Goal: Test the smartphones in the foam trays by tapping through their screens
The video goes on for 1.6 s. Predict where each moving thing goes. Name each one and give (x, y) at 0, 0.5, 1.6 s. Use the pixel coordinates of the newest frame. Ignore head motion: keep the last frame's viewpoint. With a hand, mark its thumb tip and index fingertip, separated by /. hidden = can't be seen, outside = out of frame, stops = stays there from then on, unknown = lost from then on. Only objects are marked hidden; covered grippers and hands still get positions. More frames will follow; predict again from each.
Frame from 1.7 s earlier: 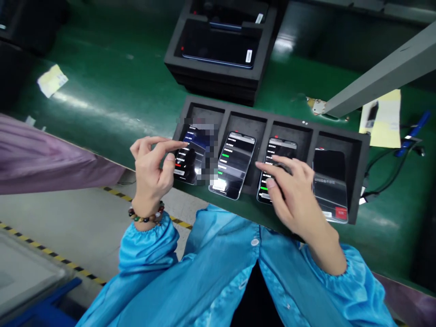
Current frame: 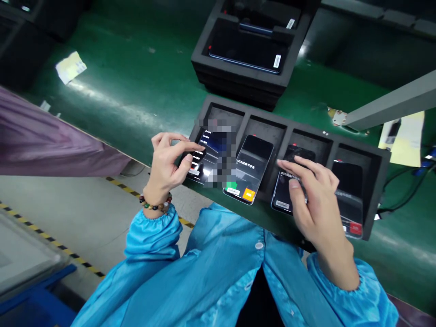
left hand: (192, 154)/(200, 149) (192, 151)/(198, 130) (368, 198)/(363, 182)
right hand: (294, 182)/(280, 164) outside outside

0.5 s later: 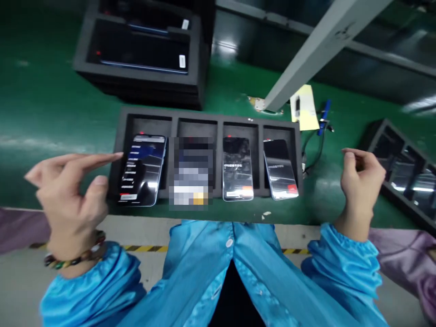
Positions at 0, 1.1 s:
left hand: (108, 178)/(113, 151) (284, 166)/(282, 154)
right hand: (347, 157)/(342, 153) (361, 203)/(345, 199)

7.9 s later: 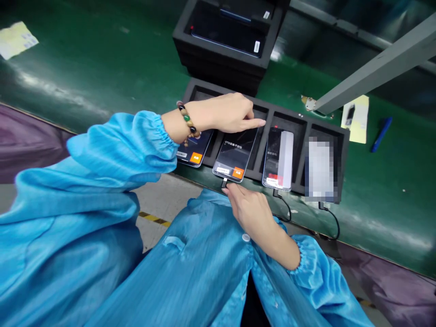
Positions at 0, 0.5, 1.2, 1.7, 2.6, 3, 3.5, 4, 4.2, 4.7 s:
black four-slot foam tray: (262, 145) (262, 145) (262, 145) (262, 145) (262, 145) (262, 145) (279, 145) (279, 144) stops
smartphone: (195, 148) (195, 148) (195, 148) (195, 148) (195, 148) (195, 148) (214, 135) (215, 132) stops
smartphone: (235, 153) (235, 153) (235, 153) (235, 153) (235, 153) (235, 153) (252, 150) (252, 148) (257, 148) (257, 148)
smartphone: (279, 159) (279, 159) (279, 159) (279, 159) (279, 159) (279, 159) (297, 157) stops
smartphone: (320, 169) (320, 169) (320, 169) (320, 169) (320, 169) (320, 169) (339, 170) stops
short black adapter cable: (335, 221) (335, 221) (335, 221) (335, 221) (338, 209) (329, 208) (348, 214) stops
short black adapter cable: (225, 185) (256, 193) stops
right hand: (225, 191)/(229, 196) (241, 198)/(244, 192) (344, 219)/(341, 209) (352, 194)/(345, 180) (329, 209)/(336, 210) (312, 209)/(320, 209) (331, 203)/(331, 204) stops

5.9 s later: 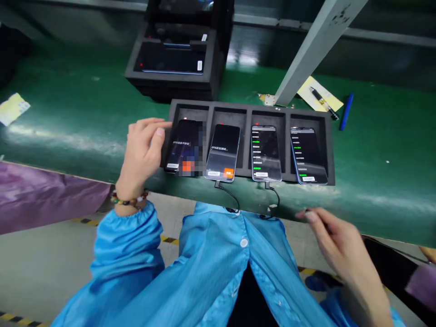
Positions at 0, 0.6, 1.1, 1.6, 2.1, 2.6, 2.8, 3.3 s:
short black adapter cable: (307, 213) (185, 182) (188, 179) (187, 178) (195, 192) stops
short black adapter cable: (277, 200) (277, 200) (277, 200) (277, 200) (277, 200) (277, 200) (277, 200) (274, 191)
left hand: (166, 130)/(178, 125) (190, 111)/(194, 121) (185, 111)/(194, 124) (190, 114)/(193, 125) (181, 109)/(191, 119) (175, 106)/(189, 115) (172, 104)/(186, 110) (170, 103)/(185, 110)
right hand: (299, 214)/(294, 217) (177, 190)/(192, 192) (180, 185)/(192, 190) (179, 184)/(190, 188) (171, 198)/(185, 188) (263, 168)/(264, 153) (338, 160)/(340, 153) (260, 187)/(267, 188)

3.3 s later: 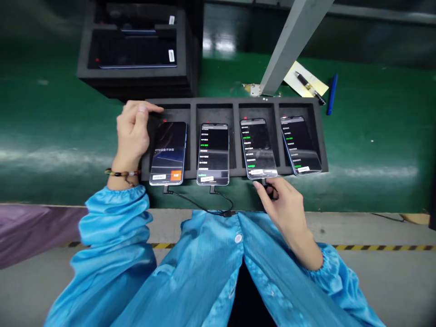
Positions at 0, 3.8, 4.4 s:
short black adapter cable: (189, 200) (189, 200) (173, 191)
short black adapter cable: (271, 190) hidden (333, 149)
short black adapter cable: (228, 200) (264, 205) (339, 149)
left hand: (142, 105)/(162, 111) (132, 180)/(148, 190) (149, 93)/(158, 109)
right hand: (256, 186)/(263, 185) (244, 200)/(239, 195) (164, 211)/(162, 191)

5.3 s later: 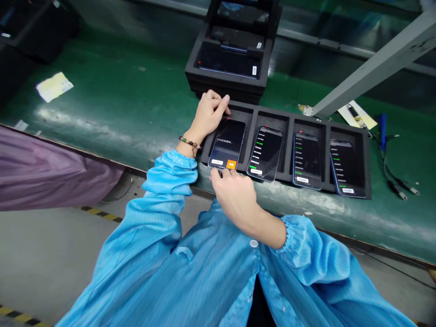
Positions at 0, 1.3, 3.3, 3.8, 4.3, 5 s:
black four-slot foam tray: (288, 150) (288, 150) (281, 157) (289, 159) stops
smartphone: (227, 144) (227, 144) (209, 151) (233, 140) (236, 142) (236, 142)
smartphone: (265, 153) (265, 153) (252, 162) (270, 153) (274, 151) (274, 151)
smartphone: (347, 166) (347, 166) (376, 163) (372, 164) (375, 154) (375, 154)
short black adapter cable: (221, 174) hidden (409, 160) stops
left hand: (231, 98)/(229, 115) (231, 97)/(228, 111) (215, 132)/(209, 145) (212, 142)/(204, 155) (230, 139)/(235, 134) (266, 149)/(273, 138)
right hand: (218, 179)/(219, 180) (214, 198)/(212, 200) unknown

